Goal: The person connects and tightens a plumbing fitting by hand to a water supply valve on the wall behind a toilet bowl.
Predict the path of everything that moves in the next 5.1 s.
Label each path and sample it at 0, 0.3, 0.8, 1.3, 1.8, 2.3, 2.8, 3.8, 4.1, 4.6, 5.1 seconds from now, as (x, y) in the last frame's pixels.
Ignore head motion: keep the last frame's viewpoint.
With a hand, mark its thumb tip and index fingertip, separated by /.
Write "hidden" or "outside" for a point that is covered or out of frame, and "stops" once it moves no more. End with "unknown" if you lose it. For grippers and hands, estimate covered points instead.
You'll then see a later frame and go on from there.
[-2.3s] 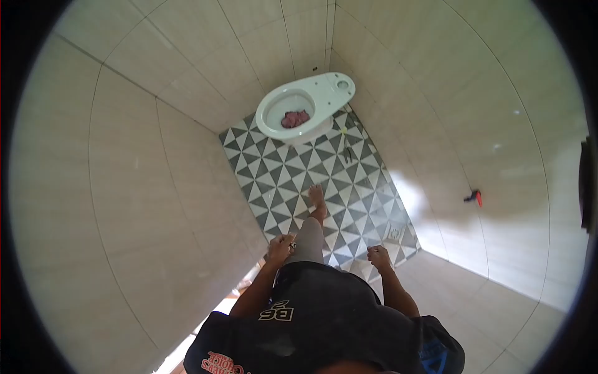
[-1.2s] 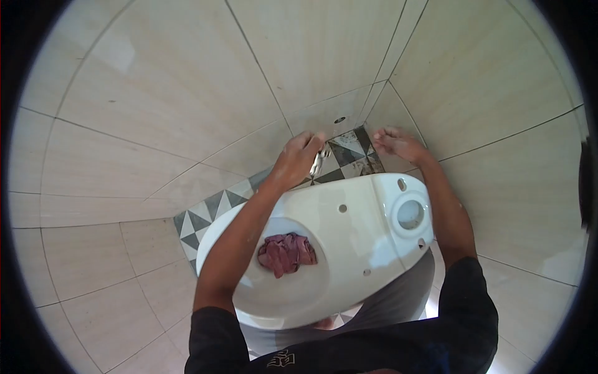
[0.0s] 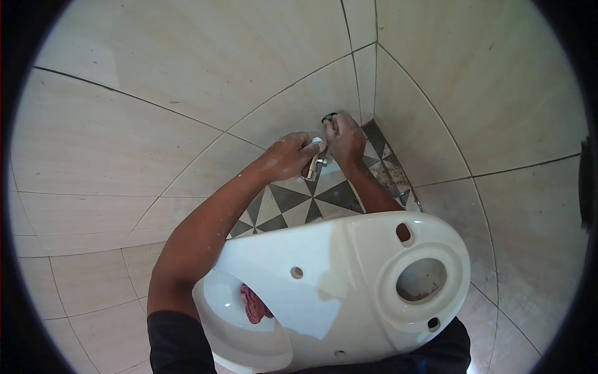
chrome angle valve fitting: (315, 163) (314, 161) (317, 165) (318, 165) (319, 164) (317, 158) hidden hidden hidden hidden (301, 178)
left hand: (320, 145)/(309, 157) (319, 142)/(310, 154) (324, 144)/(314, 157) (324, 146)/(315, 158) (325, 146)/(314, 156) (327, 143)/(321, 152) unknown
right hand: (327, 120)/(335, 119) (329, 116)/(327, 125) (331, 118)/(330, 128) (329, 119)/(335, 118) (328, 114)/(323, 124) (340, 137)/(338, 142) (418, 272)/(419, 269) (391, 289)/(394, 280) (402, 313)/(407, 308) (412, 292)/(417, 285) (363, 159)/(360, 164)

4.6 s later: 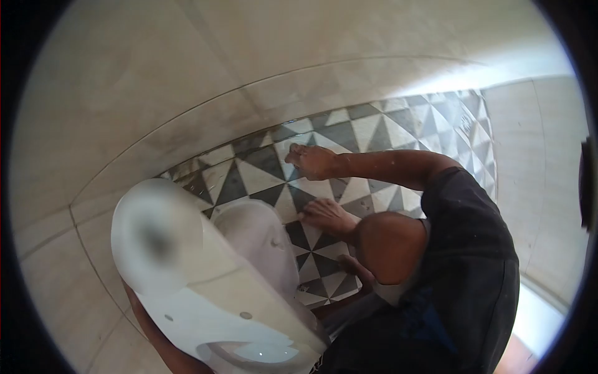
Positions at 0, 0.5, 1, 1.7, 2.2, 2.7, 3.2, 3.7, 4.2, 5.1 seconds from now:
chrome angle valve fitting: hidden (157, 272) (150, 272) (142, 259) (142, 258) (144, 261) (144, 267) stops
left hand: (157, 198)/(162, 195) (143, 263)/(150, 269) (138, 263)/(147, 270) (140, 261)/(142, 264) (136, 258)/(143, 262) (139, 260)/(144, 263) (134, 267)/(142, 272) (135, 265)/(143, 271) (131, 265)/(138, 270) (129, 267)/(136, 271)
right hand: (296, 167)/(291, 160) (154, 214)/(159, 216) (128, 232)/(136, 237) (129, 234)/(132, 233) (130, 222)/(134, 225) (130, 236)/(134, 242) (128, 228)/(133, 235) (126, 227)/(132, 233) (128, 237)/(132, 233) (127, 230)/(130, 228)

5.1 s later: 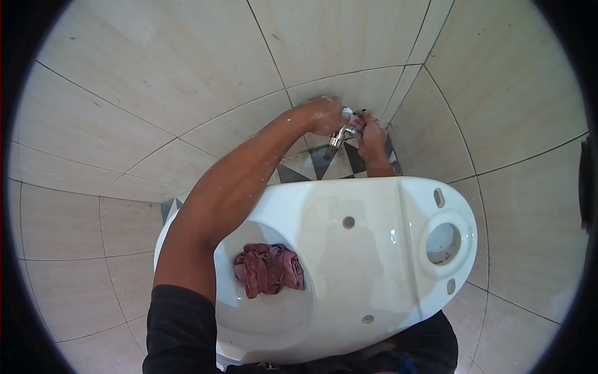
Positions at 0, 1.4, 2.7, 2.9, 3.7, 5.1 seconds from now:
chrome angle valve fitting: (341, 134) (341, 134) (352, 133) (351, 132) (360, 122) (363, 121)
left hand: (346, 120)/(333, 121) (345, 119)/(334, 119) (356, 119)/(347, 128) (354, 119)/(345, 128) (347, 145)/(334, 138) (346, 145)/(335, 132)
right hand: (363, 112)/(363, 114) (362, 112)/(360, 112) (359, 170)/(375, 153) (342, 152)/(362, 130) (358, 131)/(368, 121) (362, 132)/(372, 120)

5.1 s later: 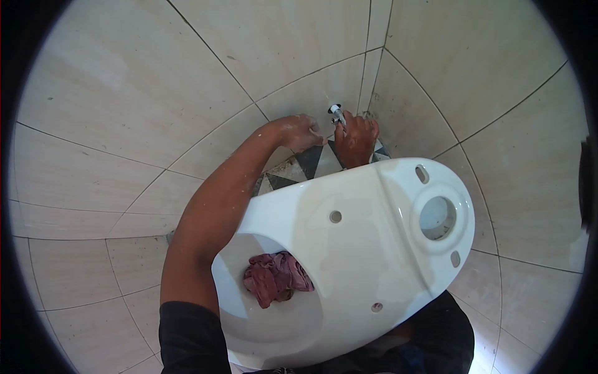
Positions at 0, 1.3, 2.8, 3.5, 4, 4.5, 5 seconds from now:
left hand: (324, 143)/(313, 132) (333, 144)/(321, 132) (332, 122)/(337, 115) (331, 120)/(335, 113) (335, 115)/(345, 103) (340, 90)/(359, 78) (351, 79)/(355, 68)
right hand: (339, 127)/(346, 113) (332, 124)/(339, 124) (343, 111)/(341, 115) (339, 122)/(348, 111) (335, 119)/(343, 117) (333, 114)/(342, 119) (336, 111)/(341, 119)

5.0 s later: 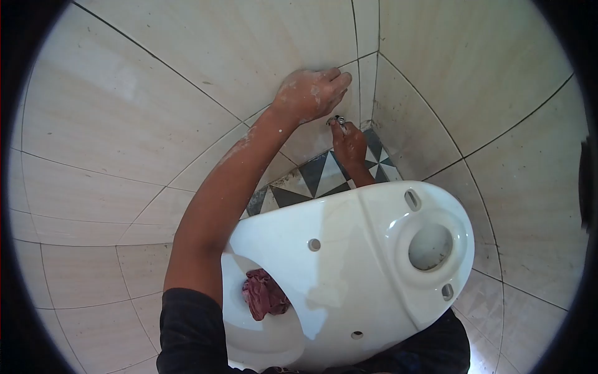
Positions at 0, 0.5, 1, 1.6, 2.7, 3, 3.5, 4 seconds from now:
left hand: (342, 90)/(345, 79) (319, 138)/(316, 137) (335, 133)/(330, 134) (332, 133)/(327, 131) (329, 136)/(326, 141) (332, 135)/(326, 139) (334, 133)/(326, 131) (331, 136)/(324, 134)
right hand: (333, 123)/(340, 131) (342, 118)/(338, 131) (343, 120)/(339, 135) (343, 125)/(348, 121) (334, 121)/(334, 134) (341, 118)/(337, 137) (344, 118)/(336, 133) (338, 121)/(340, 137)

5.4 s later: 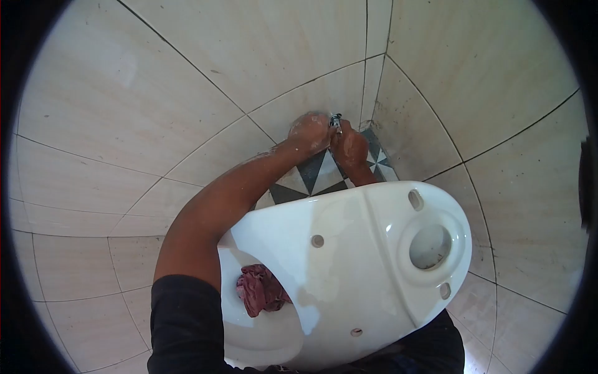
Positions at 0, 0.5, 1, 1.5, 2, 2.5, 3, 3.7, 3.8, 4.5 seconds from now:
left hand: (335, 129)/(324, 129) (344, 126)/(333, 140) (343, 125)/(337, 136) (341, 129)/(335, 139) (337, 128)/(331, 133) (337, 127)/(330, 132) (335, 132)/(329, 120) (318, 157)/(310, 157) (325, 149)/(314, 150) (331, 138)/(331, 140)
right hand: (333, 130)/(340, 125) (333, 124)/(335, 128) (334, 125)/(341, 129) (339, 119)/(336, 135) (344, 117)/(340, 131) (338, 138)/(347, 120) (337, 131)/(344, 125) stops

